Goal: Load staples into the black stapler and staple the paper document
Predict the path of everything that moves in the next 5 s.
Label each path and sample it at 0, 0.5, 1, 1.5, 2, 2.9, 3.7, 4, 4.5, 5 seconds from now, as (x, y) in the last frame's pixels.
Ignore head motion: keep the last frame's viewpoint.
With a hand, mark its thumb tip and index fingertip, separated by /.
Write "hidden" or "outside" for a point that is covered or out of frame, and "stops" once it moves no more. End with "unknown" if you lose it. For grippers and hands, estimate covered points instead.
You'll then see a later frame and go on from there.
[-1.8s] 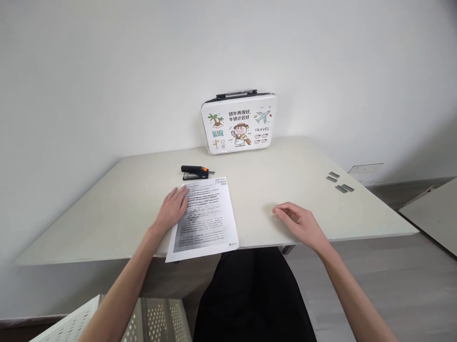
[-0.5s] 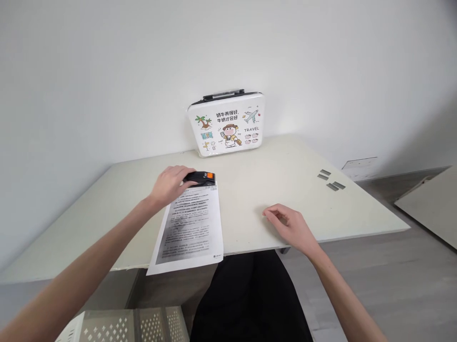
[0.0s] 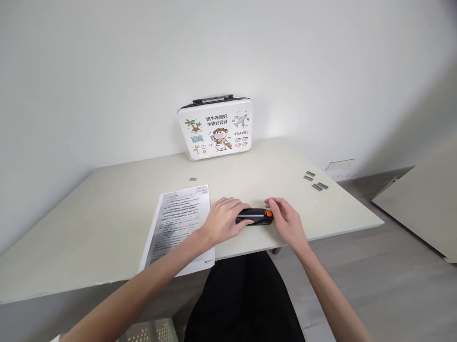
single staple strip: (193, 179) (193, 179) (193, 179) (193, 179) (196, 179) (221, 219) hidden hidden hidden hidden
left hand: (253, 220)/(252, 211) (238, 227)/(233, 215) (227, 224)/(225, 221) (193, 187)/(194, 181) (195, 179)/(196, 180) (221, 220)/(225, 220) (218, 228)/(223, 224) (231, 227)/(230, 223) (237, 222)/(230, 222) (237, 225)/(232, 221)
right hand: (271, 202)/(267, 203) (267, 204)/(262, 206) (265, 205)/(259, 209) (265, 205)/(258, 209) (265, 205)/(258, 209) (265, 205)/(260, 213) (266, 205)/(260, 212) (266, 205)/(257, 209) (263, 208)/(256, 213) (253, 218)/(256, 212)

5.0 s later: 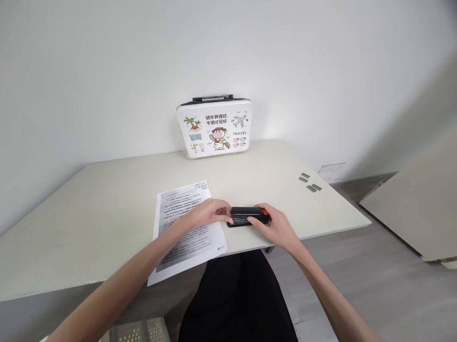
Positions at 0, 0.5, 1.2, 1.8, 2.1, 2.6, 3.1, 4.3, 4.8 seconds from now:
black stapler with orange button: (248, 216) (247, 216) (247, 217) (248, 216) (247, 217) (243, 220) stops
printed paper document: (186, 228) (183, 230) (183, 266) (203, 279) (208, 283) stops
left hand: (235, 224)/(229, 220) (186, 185)/(183, 187) (199, 205)/(197, 206) (212, 212)/(209, 212) (214, 215)/(212, 215) stops
right hand: (250, 217)/(253, 212) (250, 217)/(252, 213) (249, 218)/(252, 215) (249, 219)/(252, 216) (254, 207)/(252, 209) (224, 194)/(228, 206) (220, 200)/(225, 209) stops

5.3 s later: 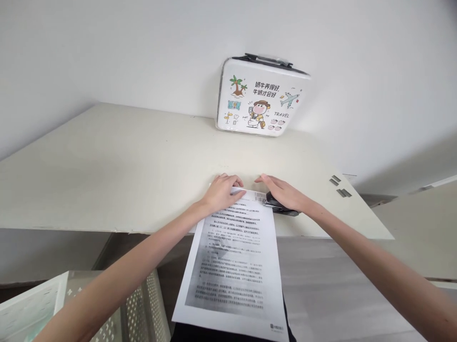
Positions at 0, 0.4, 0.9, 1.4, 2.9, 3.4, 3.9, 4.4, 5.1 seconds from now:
printed paper document: (235, 256) (234, 256) (235, 256) (235, 255) (237, 254) (237, 252) (237, 254) (237, 248) (224, 225)
left hand: (244, 193)/(242, 189) (244, 193)/(242, 189) (244, 193)/(242, 189) (245, 193)/(242, 188) (244, 192)/(242, 189) (245, 191)/(242, 187) (244, 190)/(241, 186) (243, 189)/(240, 186) (229, 171)/(225, 168)
right hand: (263, 174)/(255, 184) (263, 175)/(255, 185) (261, 177)/(255, 186) (260, 177)/(254, 186) (259, 178)/(254, 186) (257, 180)/(253, 184) (254, 181)/(251, 179) (269, 174)/(259, 182) (289, 203)/(287, 199)

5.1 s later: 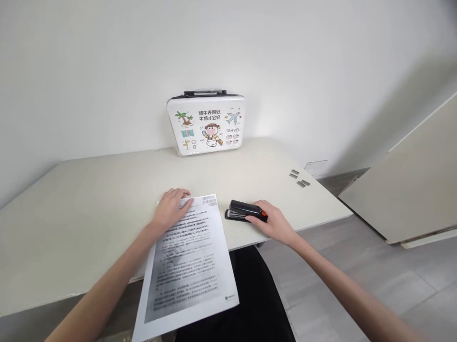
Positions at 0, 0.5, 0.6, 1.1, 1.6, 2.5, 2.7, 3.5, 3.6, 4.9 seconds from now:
black stapler with orange button: (246, 211) (255, 208) (257, 207) (268, 196) (278, 190) (206, 218) (203, 220) (206, 223) (207, 227) (226, 223)
printed paper document: (188, 258) (189, 250) (188, 249) (235, 185) (273, 182) (269, 186) stops
left hand: (192, 200)/(190, 197) (163, 270)/(175, 242) (161, 270)/(174, 241) (226, 198)/(227, 184) (257, 194)/(262, 185) (184, 227)/(185, 210) (179, 225)/(179, 210) (158, 217)/(167, 214) (162, 218)/(171, 214) (186, 221)/(190, 211)
right hand: (248, 216)/(249, 212) (251, 212)/(252, 209) (252, 210)/(253, 208) (262, 203)/(261, 200) (270, 198)/(269, 192) (211, 217)/(208, 210) (224, 206)/(216, 208) (217, 225)/(214, 217) (223, 227)/(214, 220) (251, 226)/(232, 220)

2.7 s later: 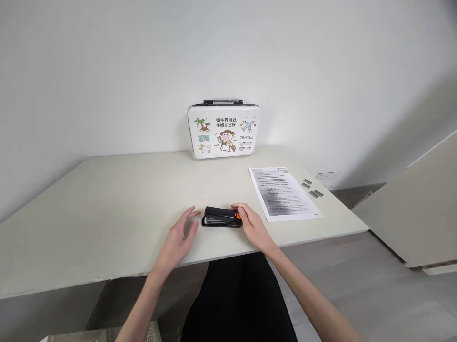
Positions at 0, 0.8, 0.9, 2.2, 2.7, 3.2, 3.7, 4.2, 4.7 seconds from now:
black stapler with orange button: (222, 218) (226, 221) (229, 224) (253, 221) (239, 212) (196, 175) (195, 168) stops
single staple strip: hidden hidden hidden hidden hidden hidden (183, 230) (244, 210) (288, 203)
left hand: (197, 222)/(196, 208) (179, 212)/(185, 210) (181, 213)/(189, 210) (203, 219)/(207, 209) (216, 222)/(215, 211) (178, 219)/(179, 215) (178, 219)/(180, 211) (234, 198)/(242, 194) (224, 172)/(223, 172)
right hand: (240, 207)/(231, 209) (232, 225)/(230, 217) (239, 227)/(230, 219) (267, 228)/(250, 220) (241, 217)/(240, 209) (200, 181)/(200, 174) (208, 200)/(210, 190) (239, 211)/(234, 208) (303, 189)/(299, 189)

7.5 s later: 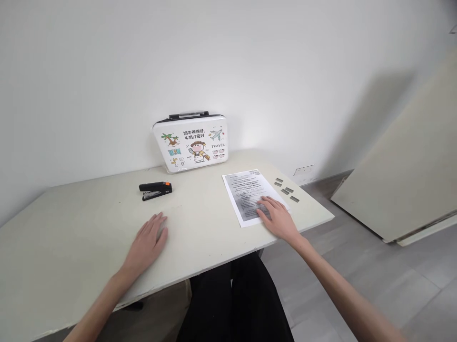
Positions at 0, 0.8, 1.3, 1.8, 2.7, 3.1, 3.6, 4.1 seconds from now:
printed paper document: (253, 196) (252, 197) (233, 210) (168, 242) (156, 248) stops
bunch of staple strips: (283, 187) (283, 187) (283, 187) (283, 187) (279, 184) (227, 185) (178, 190) (178, 193)
left hand: (166, 231)/(166, 218) (164, 243)/(164, 229) (164, 243)/(165, 229) (162, 247)/(159, 230) (142, 248)/(144, 229) (144, 249)/(145, 233) stops
right hand: (260, 211)/(258, 203) (260, 212)/(257, 205) (242, 224)/(238, 219) (167, 270)/(167, 250) (270, 188)/(281, 179) (223, 186)/(222, 182) (179, 191)/(175, 192) (177, 197)/(172, 191)

